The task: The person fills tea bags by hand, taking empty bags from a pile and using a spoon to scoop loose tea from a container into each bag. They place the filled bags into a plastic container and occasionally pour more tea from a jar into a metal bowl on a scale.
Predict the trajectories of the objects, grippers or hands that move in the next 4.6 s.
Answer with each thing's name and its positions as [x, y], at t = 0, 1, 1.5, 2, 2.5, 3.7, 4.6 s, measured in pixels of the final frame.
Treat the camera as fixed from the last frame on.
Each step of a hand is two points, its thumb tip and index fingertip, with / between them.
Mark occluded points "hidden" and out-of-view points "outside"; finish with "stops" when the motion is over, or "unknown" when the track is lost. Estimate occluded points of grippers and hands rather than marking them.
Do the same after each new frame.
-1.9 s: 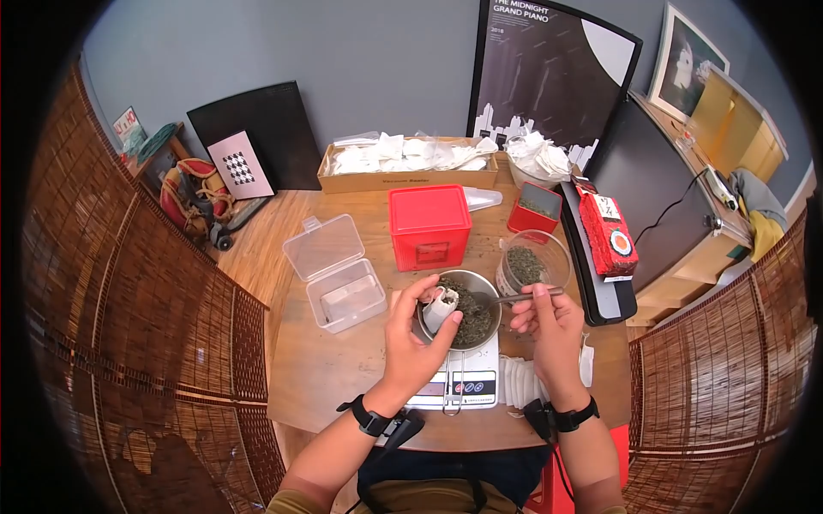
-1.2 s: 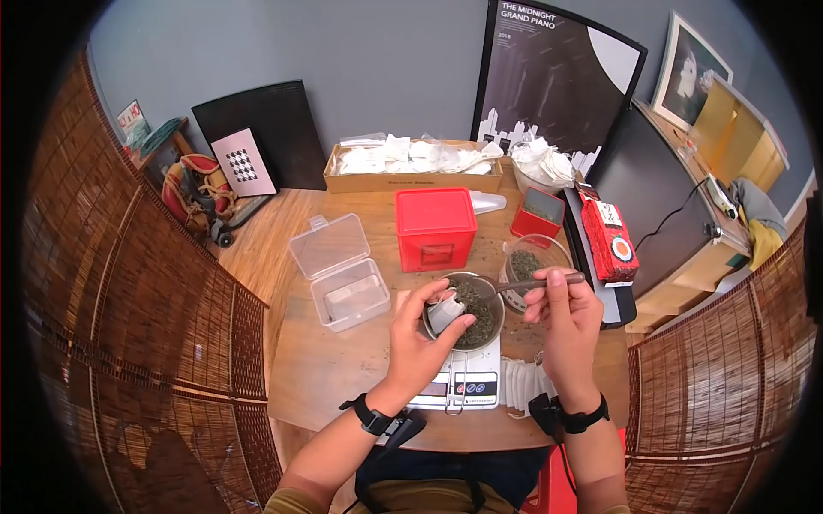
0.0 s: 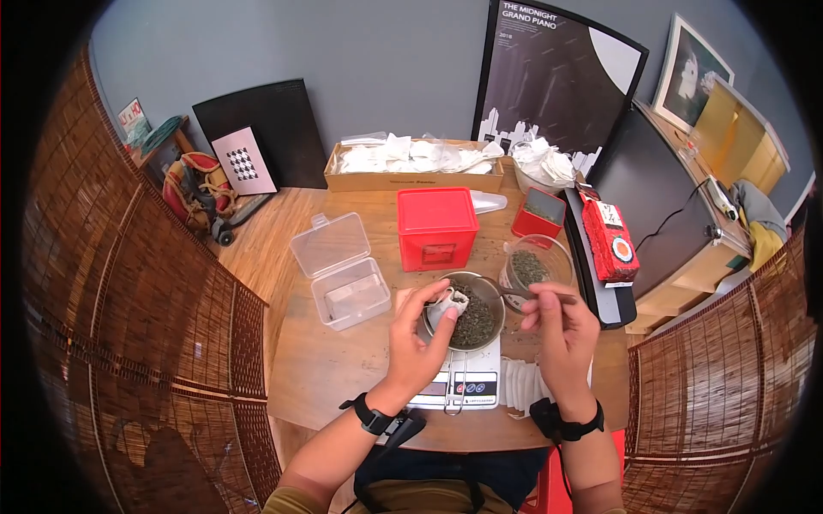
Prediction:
left hand: [453, 313]/[446, 283] [448, 316]/[443, 281] [443, 308]/[447, 289] [443, 303]/[441, 292] [433, 299]/[429, 287] [427, 296]/[420, 282] [429, 298]/[421, 279]
right hand: [541, 297]/[529, 289] [563, 281]/[543, 285] [554, 276]/[531, 279] [548, 286]/[530, 284] [534, 307]/[519, 296] [451, 312]/[454, 301] [462, 300]/[464, 290]

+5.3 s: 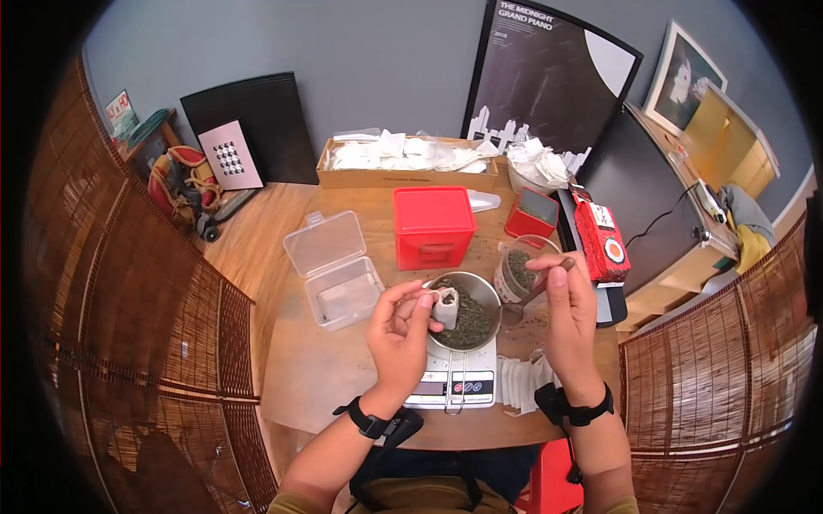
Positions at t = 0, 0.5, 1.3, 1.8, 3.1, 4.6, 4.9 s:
metal spoon: [535, 290] [510, 308] [515, 305] [523, 296] [514, 292] [506, 304] [516, 299]
left hand: [427, 299]/[419, 282] [419, 299]/[411, 282] [420, 304]/[410, 287] [428, 299]/[422, 282] [452, 313]/[435, 282] [432, 304]/[425, 283] [433, 304]/[427, 283]
right hand: [552, 268]/[530, 272] [520, 312]/[520, 303] [544, 297]/[532, 299] [556, 287]/[541, 289] [544, 293]/[533, 285] [526, 302]/[516, 299] [547, 289]/[531, 292]

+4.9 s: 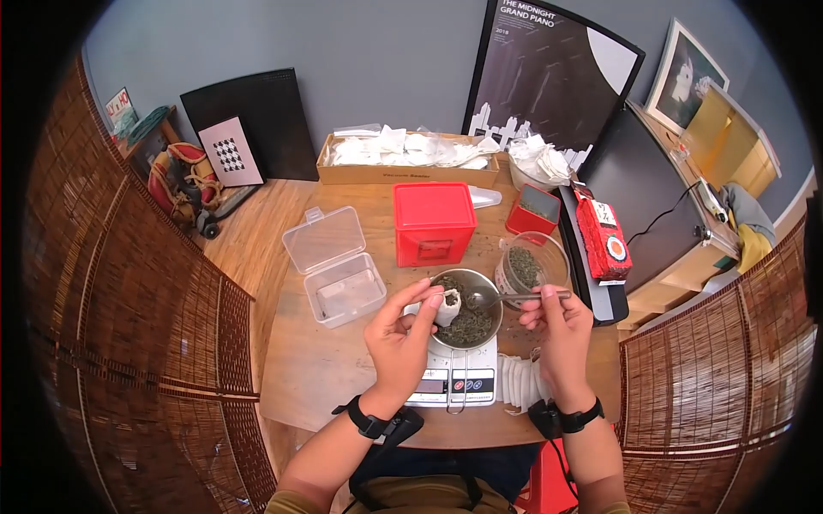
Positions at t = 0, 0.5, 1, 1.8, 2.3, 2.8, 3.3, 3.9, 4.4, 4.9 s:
white drawstring tea bag: [447, 307] [447, 309] [447, 307] [447, 305] [447, 305] [447, 306] [461, 298] [458, 306] [358, 268] [355, 275]
metal spoon: [517, 297] [518, 282] [519, 294] [520, 308] [520, 312] hidden hidden hidden hidden [349, 249]
left hand: [433, 301]/[427, 280] [435, 299]/[429, 278] [435, 297]/[428, 278] [434, 296]/[428, 278] [433, 297]/[428, 277] [431, 298]/[424, 275] [445, 294]/[440, 266] [442, 297]/[442, 265] [321, 279]/[291, 244] [345, 317]/[342, 307]
right hand: [549, 287]/[532, 290] [558, 269]/[539, 272] [549, 296]/[535, 286] [531, 319]/[526, 305] [532, 322]/[526, 309] [465, 315]/[472, 286] [459, 312]/[465, 278] [464, 310]/[463, 291] [369, 259]/[379, 254] [357, 259]/[366, 255]

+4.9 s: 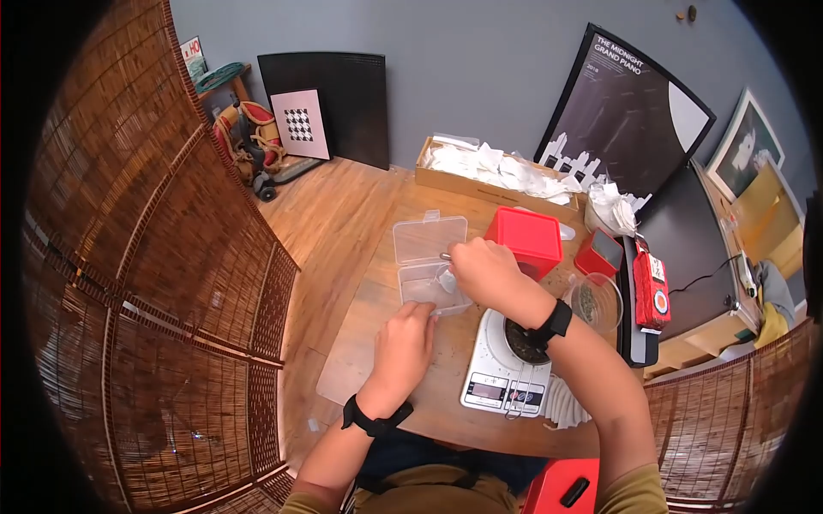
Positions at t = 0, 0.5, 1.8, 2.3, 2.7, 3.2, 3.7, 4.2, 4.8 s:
metal spoon: [446, 256] [444, 261] hidden hidden hidden hidden hidden hidden [612, 337]
white drawstring tea bag: hidden hidden [613, 395] [625, 375] [555, 374] [562, 358] [550, 356] [548, 340] [518, 311]
left hand: [436, 318]/[433, 308] [435, 324]/[436, 315] [463, 300]/[466, 277] [534, 355]/[536, 345] [554, 374]/[554, 365] [554, 376]/[567, 358] [549, 359]/[558, 346] [538, 355]/[538, 340] [515, 329]/[514, 323]
right hand: [453, 267]/[461, 264] [456, 273]/[460, 271] [613, 415]/[618, 408] [628, 402]/[632, 395] [568, 401]/[578, 394] [569, 372]/[580, 363] [556, 370]/[561, 366] [559, 353]/[562, 353] [631, 334]/[607, 326]

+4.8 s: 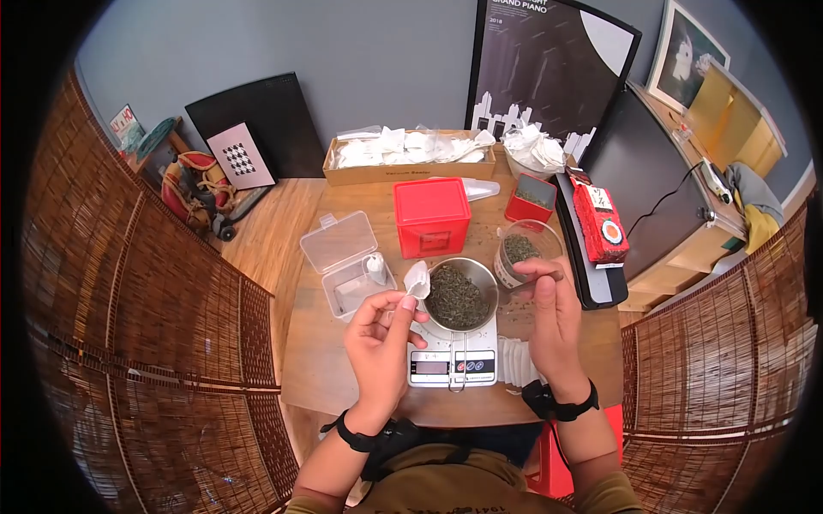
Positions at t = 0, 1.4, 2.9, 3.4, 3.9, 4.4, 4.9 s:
metal spoon: [525, 285] [505, 291] [504, 278] [506, 290] [508, 294] [507, 294] [524, 274]
white drawstring tea bag: [417, 281] [442, 291] [454, 289] [450, 286] [437, 286] [449, 291] [456, 297]
left hand: [409, 301]/[410, 295] [435, 289]/[436, 290] [451, 297]/[455, 294] [440, 291]/[442, 287] [432, 290]/[433, 284] [435, 291]/[439, 284] [441, 292]/[446, 291]
right hand: [546, 277]/[519, 275] [524, 287]/[513, 286] [514, 277]/[513, 272] [515, 295]/[517, 287] [515, 291]/[512, 293] [532, 286]/[518, 289] [565, 266]/[548, 268]

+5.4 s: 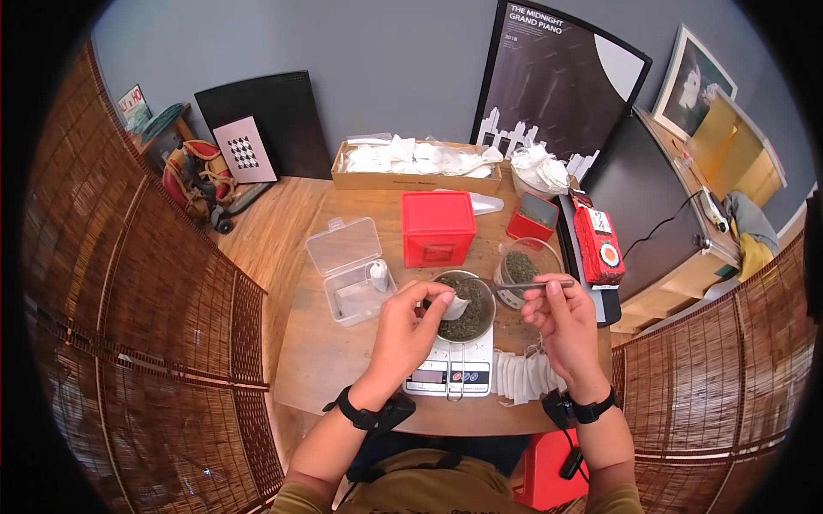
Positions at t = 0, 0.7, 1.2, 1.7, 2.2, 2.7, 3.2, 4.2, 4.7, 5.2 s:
metal spoon: [517, 287] [498, 329] [499, 312] [497, 305] [499, 323] [504, 311] [489, 321] [526, 309] [518, 299] [513, 297]
white drawstring tea bag: [455, 307] [446, 287] [441, 291] [439, 292] [443, 296] [446, 299] [447, 301] [461, 318] stops
left hand: [447, 297]/[449, 294] [435, 285]/[438, 284] [431, 288]/[435, 286] [429, 289]/[433, 288] [434, 292]/[437, 291] [434, 297]/[439, 295] [435, 298]/[439, 295] [451, 311]/[454, 306] stops
right hand: [553, 282]/[537, 280] [521, 329]/[511, 324] [520, 317]/[508, 312] [517, 312]/[507, 308] [520, 319]/[510, 316] [519, 306]/[515, 306] [500, 315]/[502, 318] [555, 309]/[542, 305] [553, 296]/[539, 293] [548, 296]/[533, 293]

